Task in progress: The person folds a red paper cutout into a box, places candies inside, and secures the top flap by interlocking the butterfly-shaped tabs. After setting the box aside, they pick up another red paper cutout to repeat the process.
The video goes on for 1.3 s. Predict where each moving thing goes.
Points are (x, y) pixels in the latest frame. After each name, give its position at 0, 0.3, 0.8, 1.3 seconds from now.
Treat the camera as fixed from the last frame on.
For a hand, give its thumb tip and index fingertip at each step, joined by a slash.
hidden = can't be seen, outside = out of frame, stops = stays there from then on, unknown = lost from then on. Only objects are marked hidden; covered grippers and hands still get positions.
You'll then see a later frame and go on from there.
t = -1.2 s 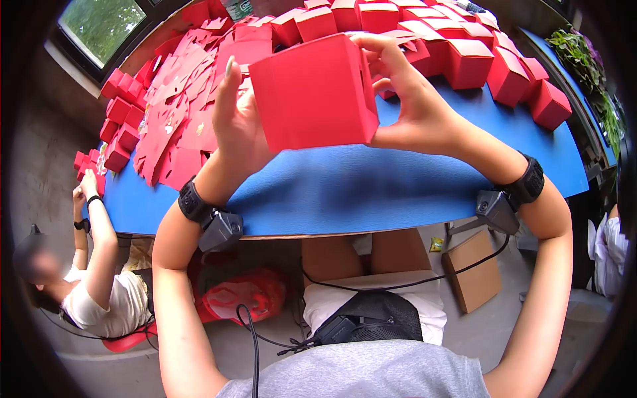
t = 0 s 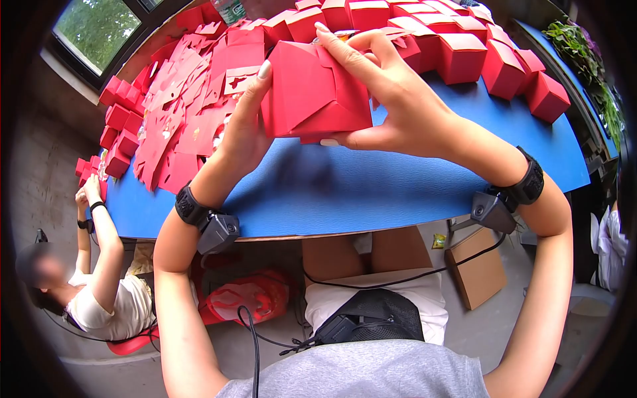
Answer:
red paper box: (317, 90) (318, 92) (325, 106) (324, 105)
left hand: (261, 62)/(299, 61) (266, 65)/(297, 61) (310, 107)/(293, 63) (312, 114)/(288, 71)
right hand: (336, 134)/(320, 34) (333, 143)/(313, 40) (339, 143)/(303, 67) (341, 140)/(303, 71)

